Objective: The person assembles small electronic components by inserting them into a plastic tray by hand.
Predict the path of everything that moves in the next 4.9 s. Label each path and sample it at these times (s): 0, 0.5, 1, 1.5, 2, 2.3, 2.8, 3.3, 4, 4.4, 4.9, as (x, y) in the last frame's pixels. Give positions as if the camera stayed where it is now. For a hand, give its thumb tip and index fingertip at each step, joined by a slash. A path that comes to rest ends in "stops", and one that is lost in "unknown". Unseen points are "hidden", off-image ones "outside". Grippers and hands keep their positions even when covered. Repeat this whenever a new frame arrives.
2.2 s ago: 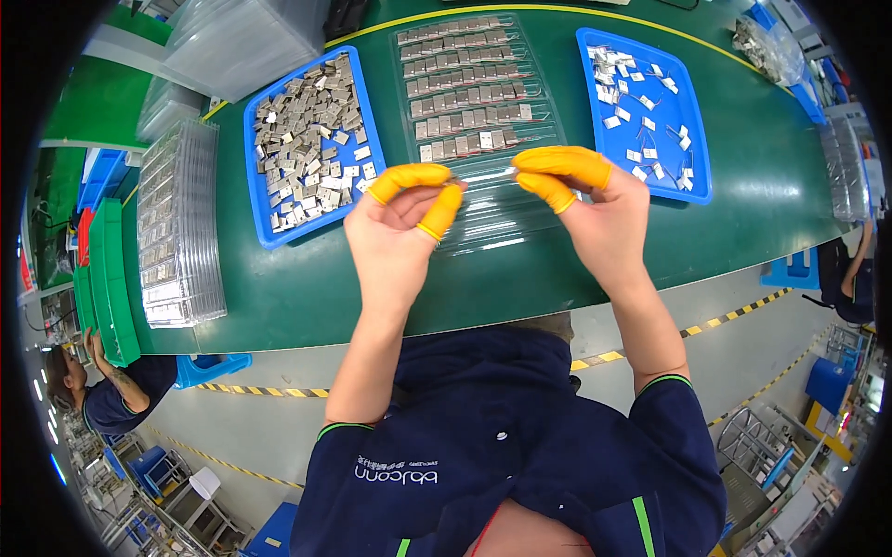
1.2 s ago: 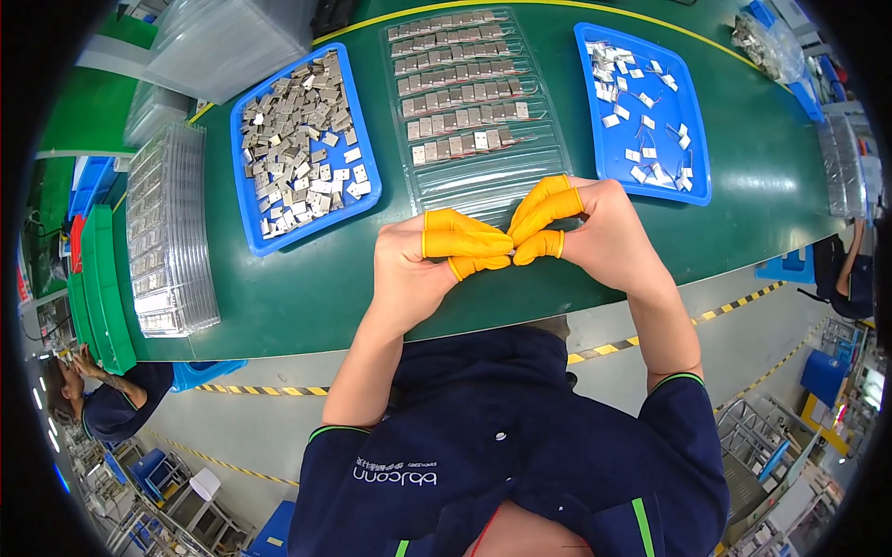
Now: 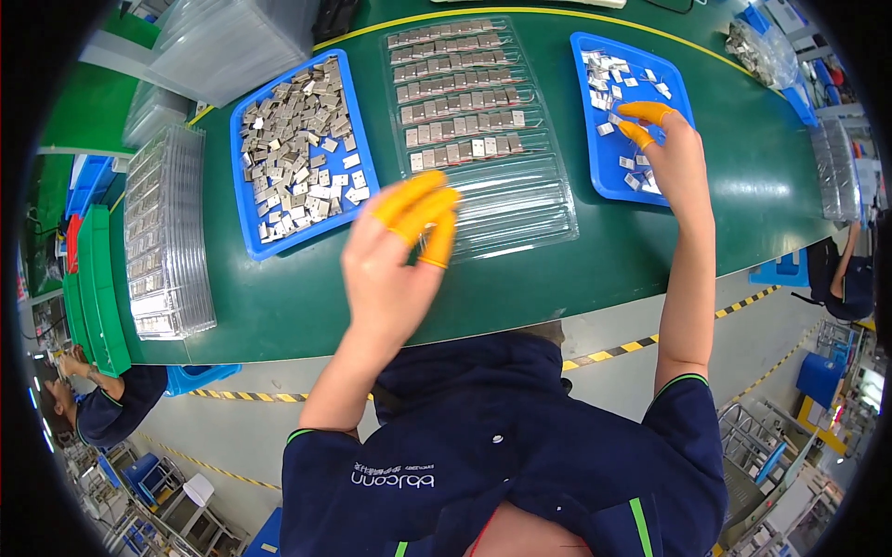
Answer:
metal connector shell: hidden hidden hidden (346, 131) (432, 179) (438, 181) (450, 187) (445, 192) (456, 187) (448, 196) (444, 184)
white wired insert: (605, 128) (608, 137) (597, 105) (587, 94) (458, 180) (459, 185) (468, 190) (464, 191) hidden hidden hidden
left hand: (445, 222)/(450, 196) (313, 181)/(307, 156) (339, 171)/(332, 148) (344, 148)/(335, 131) (428, 205)/(412, 165) (428, 199)/(422, 171) (446, 208)/(432, 183) (444, 211)/(424, 186) (446, 204)/(429, 181) (439, 205)/(435, 206) (439, 196)/(445, 188)
right hand: (629, 127)/(628, 111) (621, 141)/(617, 123) (598, 117)/(597, 98) (597, 104)/(600, 86) (473, 192)/(465, 167) (473, 192)/(475, 165) (483, 198)/(484, 175) (482, 199)/(479, 181) (465, 201)/(457, 183) (466, 217)/(466, 178) (469, 205)/(465, 183)

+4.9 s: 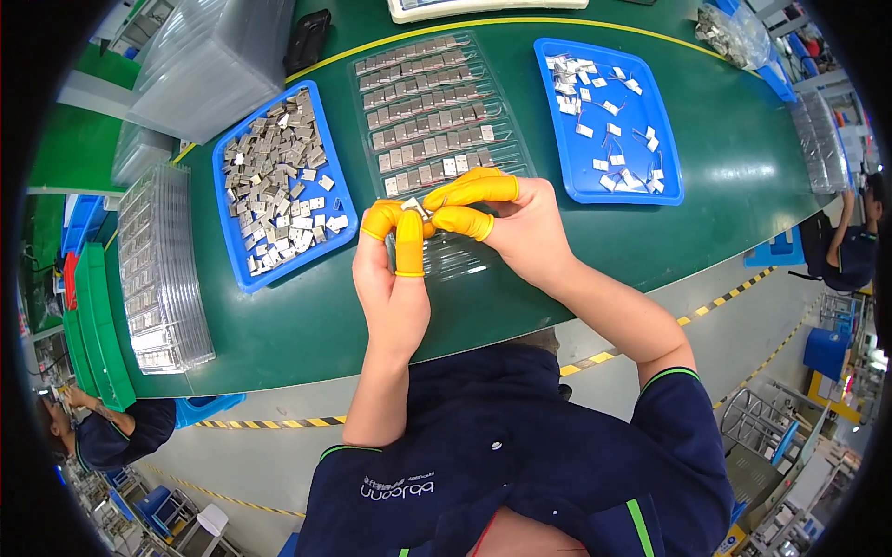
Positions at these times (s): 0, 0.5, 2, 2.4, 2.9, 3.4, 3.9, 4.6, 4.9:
metal connector shell: (414, 209) (440, 248) (496, 156) stops
metal connector shell: hidden hidden hidden hidden hidden hidden hidden (335, 181) (375, 184)
white wired insert: hidden hidden hidden hidden hidden hidden hidden (621, 123) (523, 72)
left hand: (410, 221)/(416, 212) (431, 268)/(426, 252) (484, 204)/(482, 145) (506, 227)/(495, 161) (439, 213)/(436, 142) (310, 241)/(311, 213) (273, 219)/(269, 200) (328, 197)/(331, 178) (363, 195)/(373, 173)
right hand: (441, 226)/(435, 205) (454, 272)/(445, 260) (529, 167)/(520, 156) (545, 150)/(533, 121) (771, 259)/(803, 190) unknown

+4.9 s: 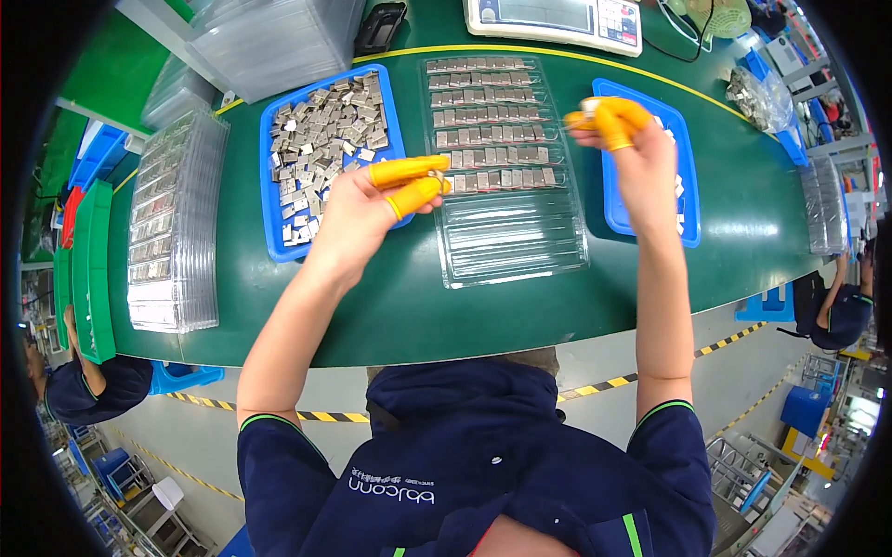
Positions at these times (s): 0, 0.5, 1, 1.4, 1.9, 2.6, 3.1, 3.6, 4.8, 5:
metal connector shell: (440, 177) (459, 185) (470, 199) (469, 209) (470, 206) (453, 194) (455, 199) (452, 208) hidden hidden
white wired insert: (590, 107) (472, 182) (478, 197) (481, 209) hidden hidden hidden hidden hidden hidden
left hand: (430, 184)/(438, 167) (440, 198)/(446, 181) (453, 211)/(457, 190) (449, 211)/(456, 195) (450, 206)/(457, 191) (448, 210)/(452, 210) (449, 209)/(458, 221) (471, 326)/(489, 301) (459, 233)/(445, 192) (459, 231)/(447, 192)
right hand: (599, 113)/(586, 102) (488, 186)/(475, 166) (485, 201)/(482, 174) (485, 213)/(476, 199) (476, 208)/(471, 196) (480, 212)/(469, 174) (485, 204)/(476, 187) (478, 214)/(474, 205) (653, 210)/(664, 202) (643, 196)/(652, 177)

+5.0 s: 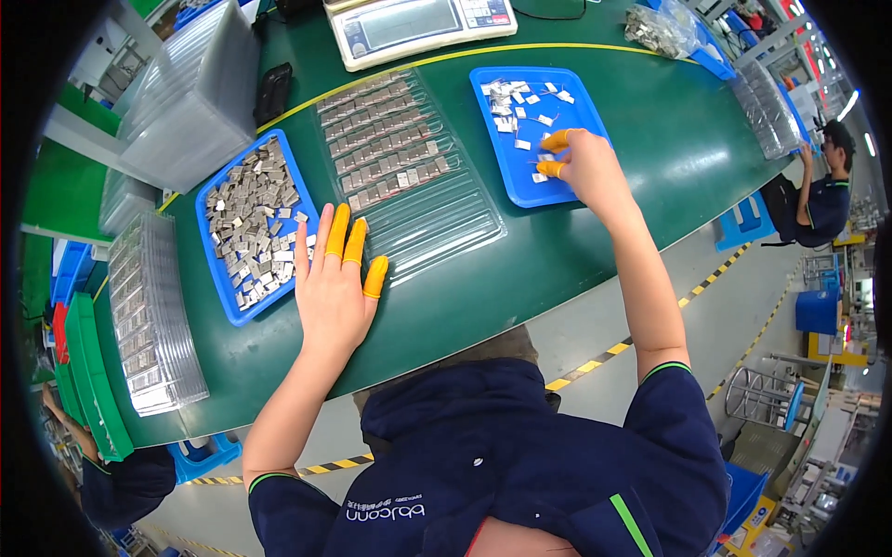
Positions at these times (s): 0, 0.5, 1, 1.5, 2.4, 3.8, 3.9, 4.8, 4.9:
metal connector shell: hidden hidden (302, 242) (348, 197) (380, 201) (368, 220) stops
white wired insert: hidden (538, 144) (530, 108) (395, 159) (388, 193) hidden hidden hidden hidden
left hand: (377, 258)/(356, 227) (282, 242)/(274, 224) (314, 244)/(302, 235) (329, 201)/(334, 186) (367, 215)/(364, 199) (278, 232)/(271, 210) (290, 238)/(277, 219) (291, 243)/(274, 236) (287, 232)/(274, 223)
right hand: (554, 164)/(557, 142) (544, 147)/(541, 131) (523, 111)/(531, 87) (406, 170)/(395, 155) (407, 197)/(397, 182) (397, 195)/(387, 183) (442, 132)/(435, 117) (530, 166)/(537, 150) (525, 167)/(533, 153)

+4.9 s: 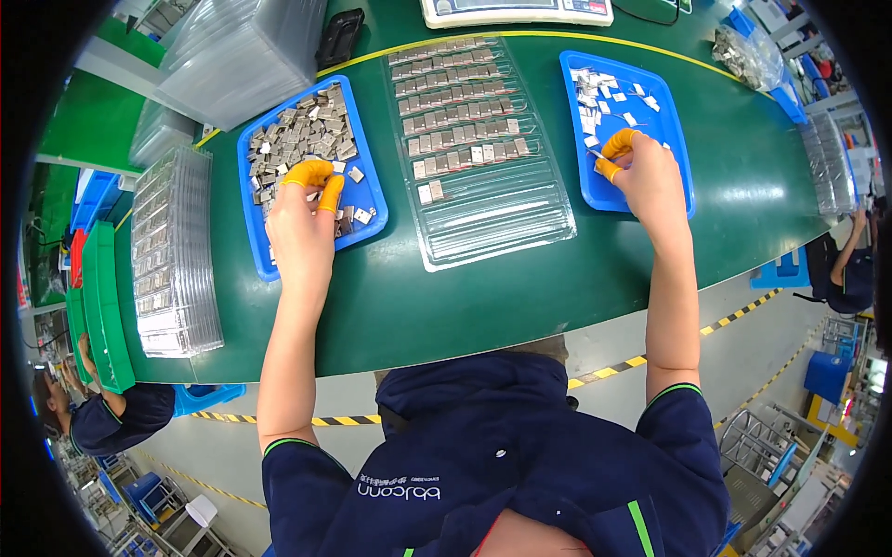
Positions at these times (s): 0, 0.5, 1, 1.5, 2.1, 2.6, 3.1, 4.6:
metal connector shell: (325, 182) (356, 171) (403, 179) (403, 167) (439, 182) (434, 183) (444, 198) (448, 184)
white wired insert: (601, 156) (628, 117) (529, 105) (516, 121) (450, 177) (449, 179) (455, 194) (454, 182)
left hand: (340, 184)/(327, 172) (344, 179)/(339, 154) (390, 179)/(394, 162) (403, 182)/(405, 146) (422, 194)/(424, 178) (419, 189)/(417, 169) (425, 203)/(425, 180) (426, 193)/(421, 171)
right hand: (606, 167)/(616, 154) (624, 125)/(637, 115) (554, 103)/(542, 83) (517, 135)/(521, 120) (464, 186)/(460, 161) (467, 189)/(463, 162) (460, 214)/(451, 183) (457, 199)/(456, 165)

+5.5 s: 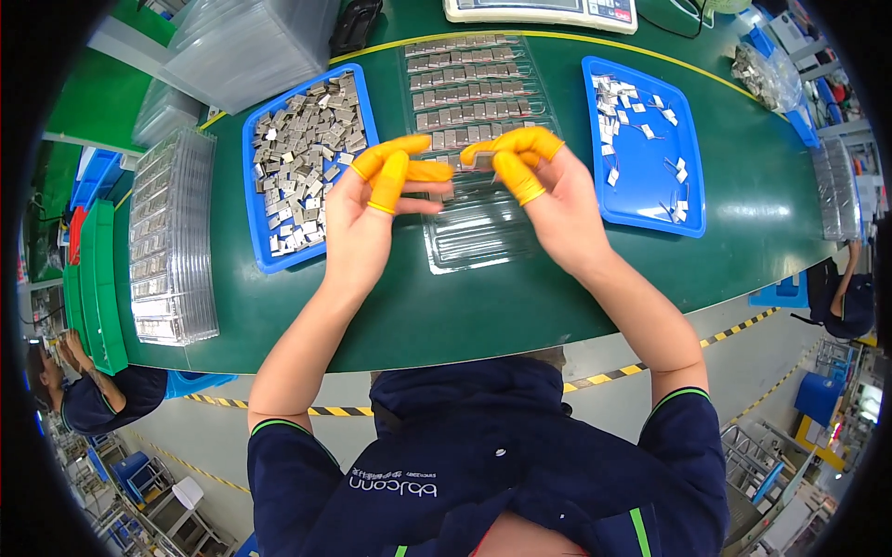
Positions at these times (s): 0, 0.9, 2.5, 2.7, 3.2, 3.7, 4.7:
metal connector shell: (482, 162) (456, 184) stops
left hand: (412, 159)/(434, 158) (440, 194)/(445, 191) (310, 143)/(343, 130) (308, 139)/(335, 118) (338, 156)/(330, 141) (330, 171)/(314, 161) (345, 144)/(340, 120)
right hand: (494, 166)/(493, 155) (490, 181)/(479, 152) (807, 247)/(833, 119) (833, 200)/(844, 124) (842, 318)/(872, 263) (622, 166)/(621, 139) (623, 153)/(621, 138)

